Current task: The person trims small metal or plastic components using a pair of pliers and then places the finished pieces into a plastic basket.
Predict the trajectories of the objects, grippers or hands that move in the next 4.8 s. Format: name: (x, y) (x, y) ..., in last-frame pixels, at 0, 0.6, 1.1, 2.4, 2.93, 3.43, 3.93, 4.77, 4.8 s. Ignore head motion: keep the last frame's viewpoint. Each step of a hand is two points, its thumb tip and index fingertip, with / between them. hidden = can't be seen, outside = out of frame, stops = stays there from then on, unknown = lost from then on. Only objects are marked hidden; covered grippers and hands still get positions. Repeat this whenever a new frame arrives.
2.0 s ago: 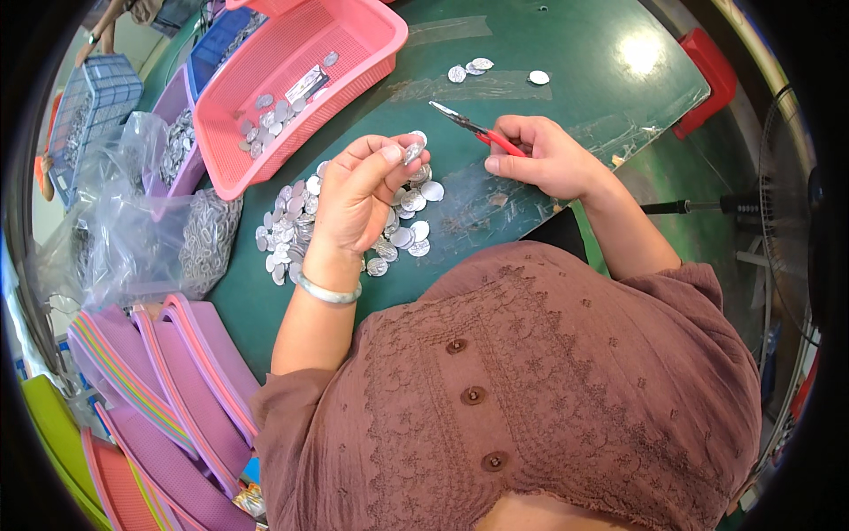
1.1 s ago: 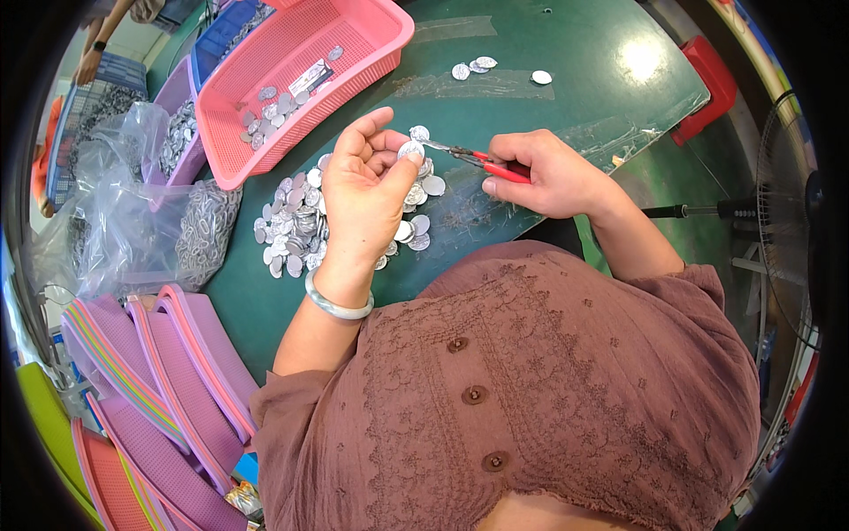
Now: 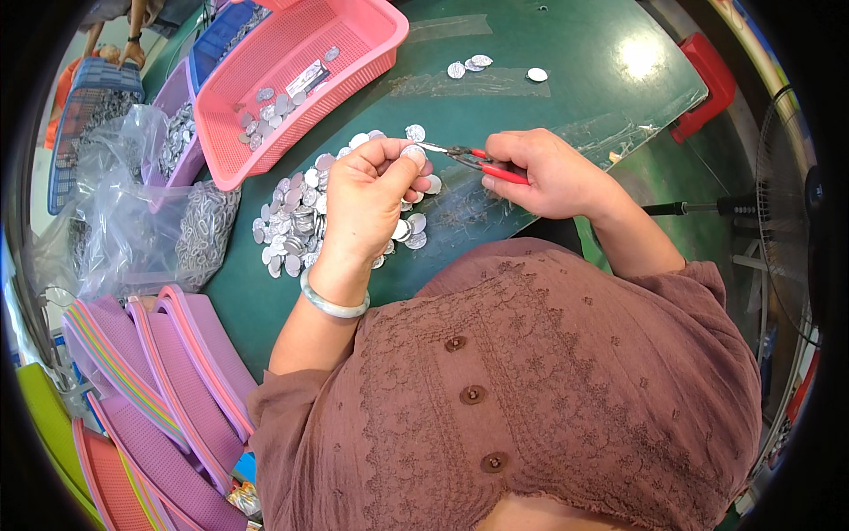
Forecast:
red-handled pliers: (475, 158) (484, 139) (515, 107) (506, 127) (517, 114) (532, 110) (570, 102) (579, 101) (578, 101)
silver oval medallion: (413, 155) (410, 150) (422, 128) (455, 118) (459, 124) (456, 121) (458, 97) (467, 85) (467, 85)
left hand: (419, 151)/(424, 152) (414, 148)/(419, 145) (423, 126)/(427, 121) (458, 116)/(459, 109) (461, 120)/(461, 114) (456, 119)/(459, 111) (460, 95)/(459, 90) (463, 89)/(455, 76) (465, 88)/(456, 75)
right hand: (491, 185)/(506, 173) (501, 178)/(517, 171) (517, 144)/(523, 146) (523, 163)/(537, 148) (532, 146)/(546, 133) (545, 151)/(541, 156) (599, 121)/(580, 155) (605, 130)/(588, 156) (602, 134)/(584, 157)

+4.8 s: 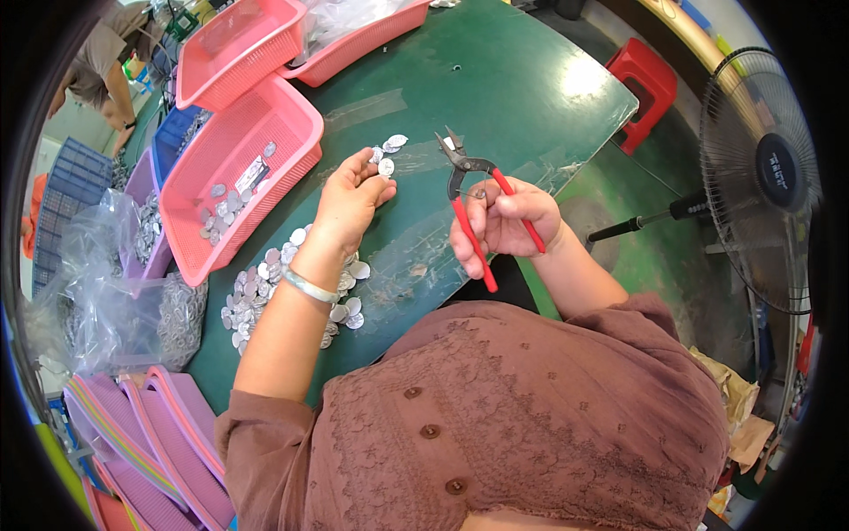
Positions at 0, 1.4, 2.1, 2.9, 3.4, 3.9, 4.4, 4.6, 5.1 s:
red-handled pliers: (472, 173) (416, 200) (388, 230) (323, 259) (352, 261) (371, 284) (382, 288) (383, 288) (377, 279)
silver oval medallion: hidden hidden (324, 263) (318, 303) (314, 302) (315, 307) (326, 308) (326, 309) (319, 296)
left hand: (383, 172)/(377, 157) (312, 255)/(310, 238) (325, 265)/(324, 250) (312, 311)/(315, 299) (290, 307)/(313, 295) (313, 311)/(316, 292) (326, 310)/(326, 291) (327, 310)/(328, 293) (317, 299)/(321, 282)
right hand: (502, 198)/(483, 227) (424, 234)/(419, 234) (392, 273)/(390, 263) (327, 306)/(333, 303) (360, 301)/(366, 291) (399, 312)/(412, 290) (407, 311)/(424, 292) (406, 311)/(426, 294) (397, 305)/(411, 290)

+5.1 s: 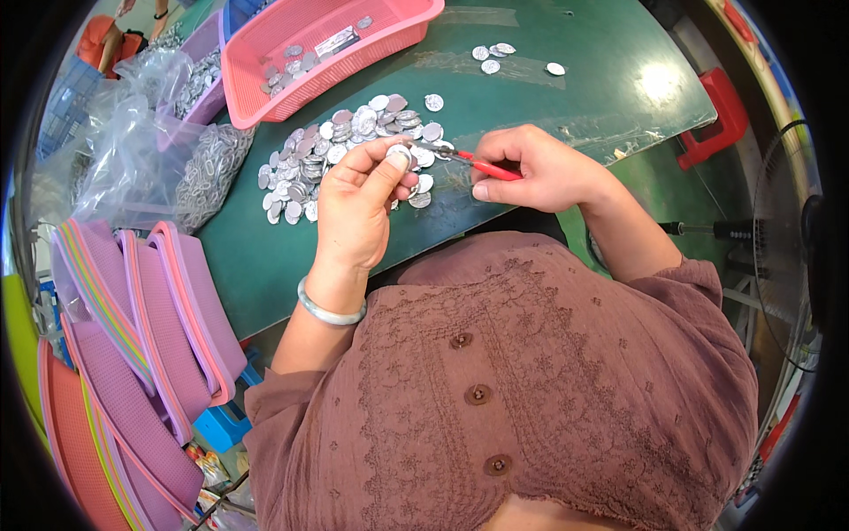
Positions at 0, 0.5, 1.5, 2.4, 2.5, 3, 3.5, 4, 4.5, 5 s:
red-handled pliers: (464, 158) (474, 126) (486, 90) (499, 91) (495, 91) (499, 84) (493, 85) (496, 85) (514, 76) (510, 76)
silver oval medallion: (398, 157) (376, 167) hidden hidden hidden hidden hidden hidden hidden hidden
silver oval medallion: (434, 102) (434, 102) (435, 106) outside outside hidden hidden hidden hidden hidden
silver oval medallion: hidden hidden hidden hidden hidden hidden (383, 101) (411, 81) (474, 64) (474, 64)
left hand: (396, 158)/(405, 143) (300, 129)/(402, 112) (426, 104)/(438, 91) outside outside (376, 88)/(376, 75) (379, 105)/(377, 106) (402, 81)/(406, 84) (462, 65)/(460, 57) (432, 143)/(423, 133)
right hand: (480, 190)/(495, 182) (481, 163)/(492, 160) (486, 119)/(488, 125) (502, 116)/(500, 128) (498, 116)/(497, 128) (506, 110)/(502, 122) (497, 113)/(499, 124) (499, 111)/(498, 125) (519, 105)/(514, 115) (519, 107)/(508, 120)

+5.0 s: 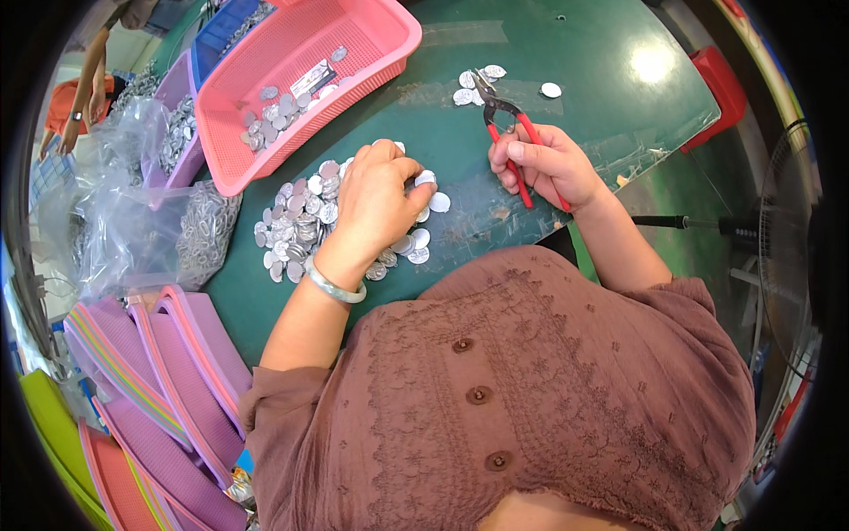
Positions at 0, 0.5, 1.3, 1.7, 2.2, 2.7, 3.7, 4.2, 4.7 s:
red-handled pliers: (503, 110) (501, 111) (466, 173) (463, 176) (467, 188) (461, 169) (458, 187) (460, 166) (476, 149)
silver oval medallion: hidden (408, 164) (396, 178) (399, 184) (395, 189) (387, 181) (392, 187) (385, 176) (380, 167)
left hand: (426, 187)/(415, 177) (398, 159)/(403, 158) (399, 176)/(403, 166) (399, 182)/(403, 169) (396, 188)/(401, 176) (387, 184)/(393, 173) (392, 191)/(393, 175) (379, 182)/(387, 169) (367, 179)/(374, 161)
right hand: (514, 146)/(503, 161) (510, 146)/(503, 157) (490, 206)/(496, 184) (485, 204)/(499, 188) (478, 216)/(505, 206) (477, 211)/(490, 208) (471, 220)/(496, 214) (475, 207)/(484, 206) (484, 185)/(492, 187)

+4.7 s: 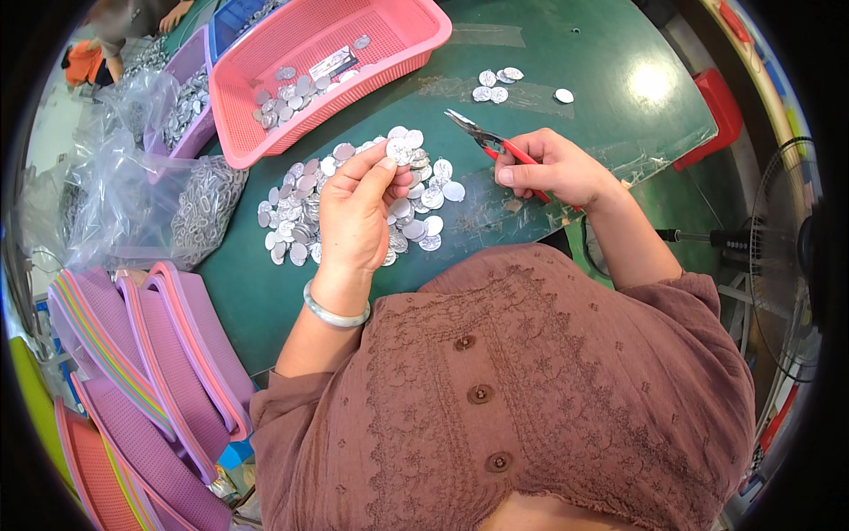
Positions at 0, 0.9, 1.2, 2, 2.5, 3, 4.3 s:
red-handled pliers: (494, 142) (491, 140) (491, 139) (493, 141) (496, 140) (502, 139) (523, 140)
silver oval medallion: (399, 151) (378, 178) (388, 178) hidden hidden hidden hidden
left hand: (386, 162)/(393, 145) (343, 135)/(400, 124) (313, 130)/(418, 118) (346, 116)/(366, 106) (300, 69)/(300, 65) (329, 130)/(328, 101) outside
right hand: (500, 177)/(506, 180) (498, 173)/(507, 179) (499, 171)/(506, 178) (503, 173)/(508, 180) (506, 172)/(510, 180) (514, 168)/(516, 182) (537, 168)/(530, 182)

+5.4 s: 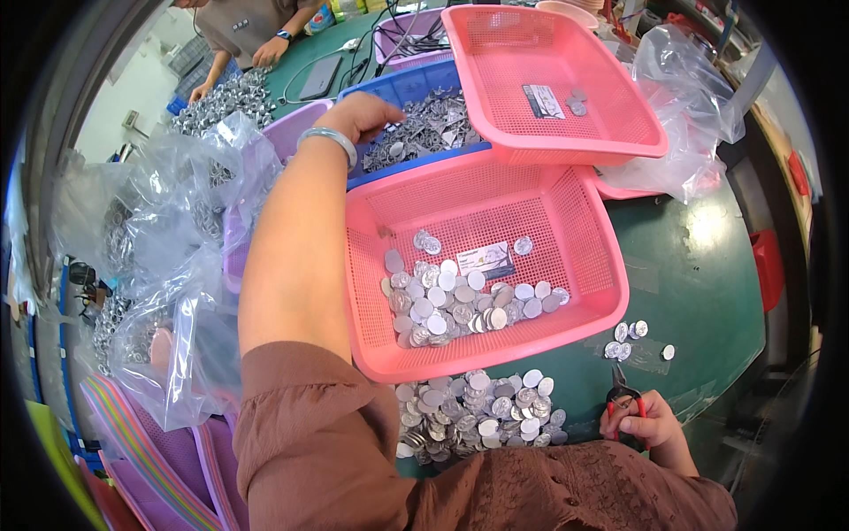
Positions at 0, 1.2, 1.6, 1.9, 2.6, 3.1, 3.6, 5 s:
left hand: (404, 110)/(388, 119) (418, 146)/(393, 139) (407, 152)/(396, 146) (401, 117)/(396, 124) (405, 168)/(395, 155) (394, 165)/(392, 162) (403, 167)/(397, 162) (456, 132)/(467, 123)

